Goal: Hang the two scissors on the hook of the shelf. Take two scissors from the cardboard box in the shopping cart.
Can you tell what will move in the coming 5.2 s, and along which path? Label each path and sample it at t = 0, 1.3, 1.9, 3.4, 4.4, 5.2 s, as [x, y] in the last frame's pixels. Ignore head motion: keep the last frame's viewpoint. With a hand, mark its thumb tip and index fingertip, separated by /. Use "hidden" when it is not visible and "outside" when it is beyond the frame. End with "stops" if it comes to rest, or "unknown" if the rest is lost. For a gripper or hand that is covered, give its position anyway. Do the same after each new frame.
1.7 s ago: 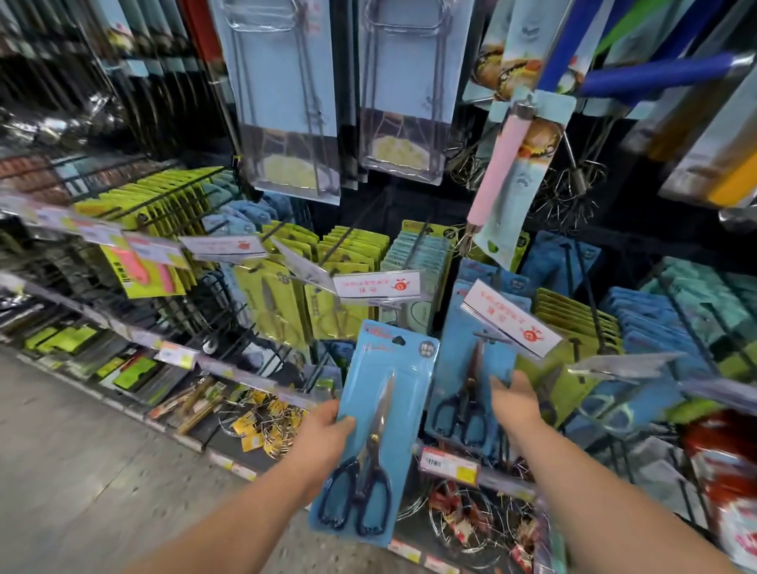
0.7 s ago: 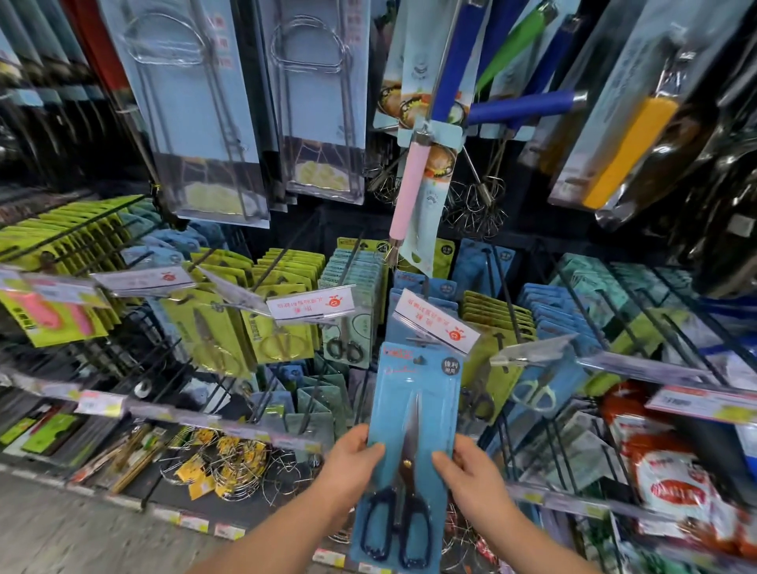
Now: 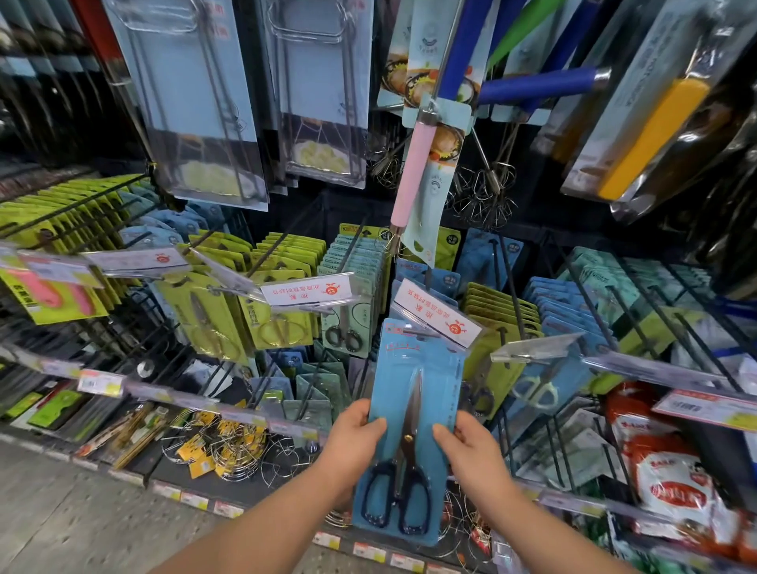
scissors in blue blister pack: [408, 428] [413, 339] stops
left hand: [381, 421]/[393, 413] [395, 382]/[375, 350] [503, 534]/[500, 446] outside outside outside
right hand: [433, 425]/[427, 422] [445, 388]/[467, 367] outside/[624, 535] outside outside outside

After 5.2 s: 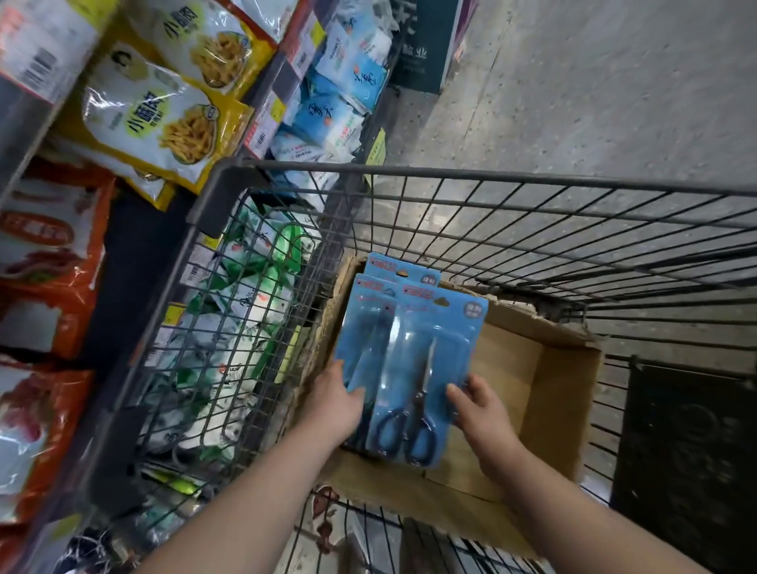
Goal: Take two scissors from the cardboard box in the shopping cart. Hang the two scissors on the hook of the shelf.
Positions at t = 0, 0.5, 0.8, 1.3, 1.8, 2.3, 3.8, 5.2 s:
scissors in blue blister pack: [426, 376] [443, 375] [442, 376] [440, 391] [256, 573] hidden hidden hidden
scissors in blue blister pack: [373, 365] [386, 368] [388, 369] [354, 386] outside hidden hidden hidden
left hand: [361, 385]/[343, 358] [377, 375]/[356, 362] [373, 372]/[362, 373] [337, 372]/[344, 369] outside/[63, 569] unknown
right hand: [447, 386]/[443, 373] [463, 384]/[455, 378] [463, 384]/[458, 377] [471, 377]/[461, 378] [325, 451]/[297, 455] unknown

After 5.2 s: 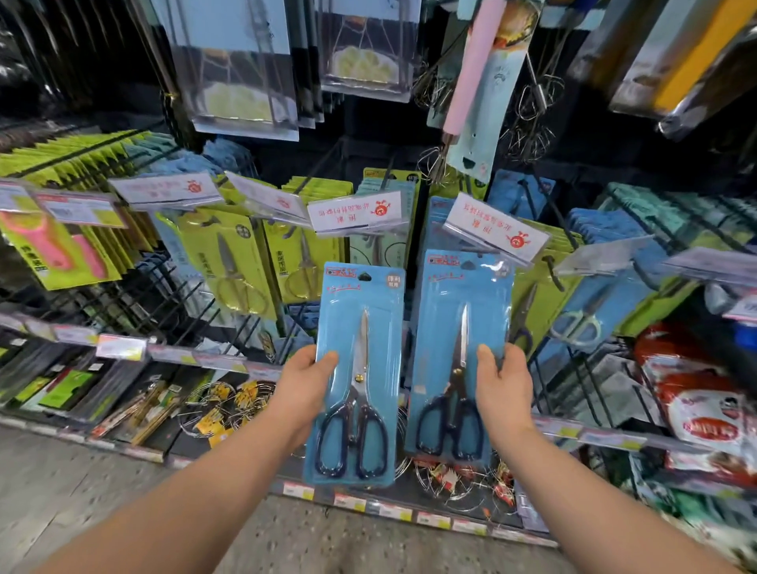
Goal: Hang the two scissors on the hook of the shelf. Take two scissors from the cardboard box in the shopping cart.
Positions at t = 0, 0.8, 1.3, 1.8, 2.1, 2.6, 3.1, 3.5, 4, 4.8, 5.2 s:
scissors in blue blister pack: [459, 357] [451, 341] [455, 309] [455, 247] [455, 247] hidden hidden hidden hidden hidden hidden
scissors in blue blister pack: [356, 374] [361, 371] [375, 372] [407, 383] [439, 376] [447, 361] [445, 321] [445, 309] [444, 295] stops
left hand: [335, 352]/[344, 355] [339, 349]/[349, 347] [353, 350]/[362, 354] [383, 358]/[395, 358] [417, 352]/[425, 352] [427, 334]/[435, 336] [430, 301]/[423, 302] [426, 291]/[413, 291] [469, 371]/[459, 321] outside outside
right hand: [484, 342]/[488, 363] [479, 303]/[491, 332] [472, 296]/[477, 303] [474, 328]/[450, 342] [467, 355]/[461, 365] [478, 331]/[472, 345] [471, 298]/[474, 313] [471, 296]/[479, 303] [528, 393]/[550, 365] unknown

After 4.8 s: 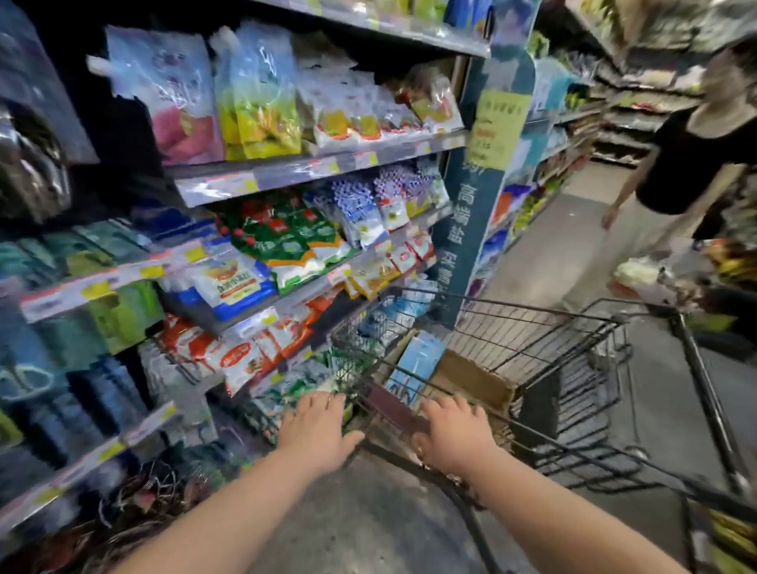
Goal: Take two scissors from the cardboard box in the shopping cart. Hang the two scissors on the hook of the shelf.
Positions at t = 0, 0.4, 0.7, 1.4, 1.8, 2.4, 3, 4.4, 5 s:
scissors in blue blister pack: [413, 370] [413, 370] [413, 370] [413, 370] [413, 370] [421, 370] [445, 374] [191, 430] outside
scissors in blue blister pack: hidden hidden [432, 343] [432, 343] [432, 343] [432, 343] [423, 361] [87, 495] outside
left hand: [364, 427]/[341, 387] [421, 387]/[401, 358] [415, 343]/[404, 325] [415, 345]/[405, 337] [418, 363]/[407, 357] [411, 371]/[398, 367] [412, 364]/[414, 364] [47, 529]/[59, 519] outside
right hand: [411, 430]/[420, 403] [466, 393]/[471, 378] [463, 350]/[470, 342] [442, 357]/[445, 358] [426, 368]/[431, 370] [426, 377]/[430, 377] [454, 380]/[451, 380] [198, 407]/[194, 418] outside

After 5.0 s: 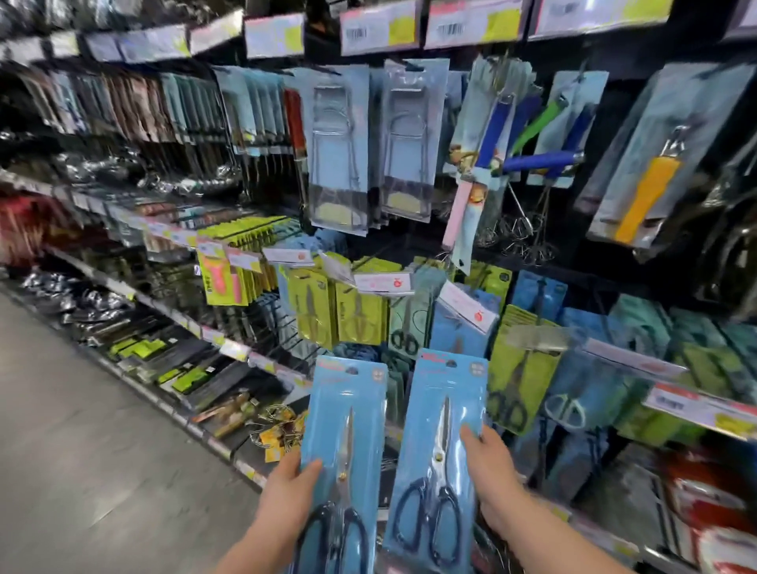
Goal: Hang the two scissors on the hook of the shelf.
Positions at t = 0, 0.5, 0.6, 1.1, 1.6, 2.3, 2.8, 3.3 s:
scissors in blue blister pack: [439, 459] [441, 404] [443, 403] [452, 369] [452, 335] hidden hidden hidden
scissors in blue blister pack: [341, 471] [367, 389] [367, 383] [364, 372] [397, 396] [426, 398] [445, 376] [450, 362]
left hand: [320, 460]/[326, 457] [348, 390]/[353, 397] [350, 384]/[357, 388] [352, 375]/[359, 377] [383, 395]/[391, 397] [413, 385]/[419, 394] [433, 361]/[432, 371] [436, 346]/[428, 353]
right hand: [464, 430]/[457, 435] [465, 389]/[461, 400] [463, 386]/[465, 389] [473, 363]/[482, 373] [448, 393]/[435, 402] [453, 395]/[448, 398] [470, 372]/[474, 377] [473, 369]/[478, 372]

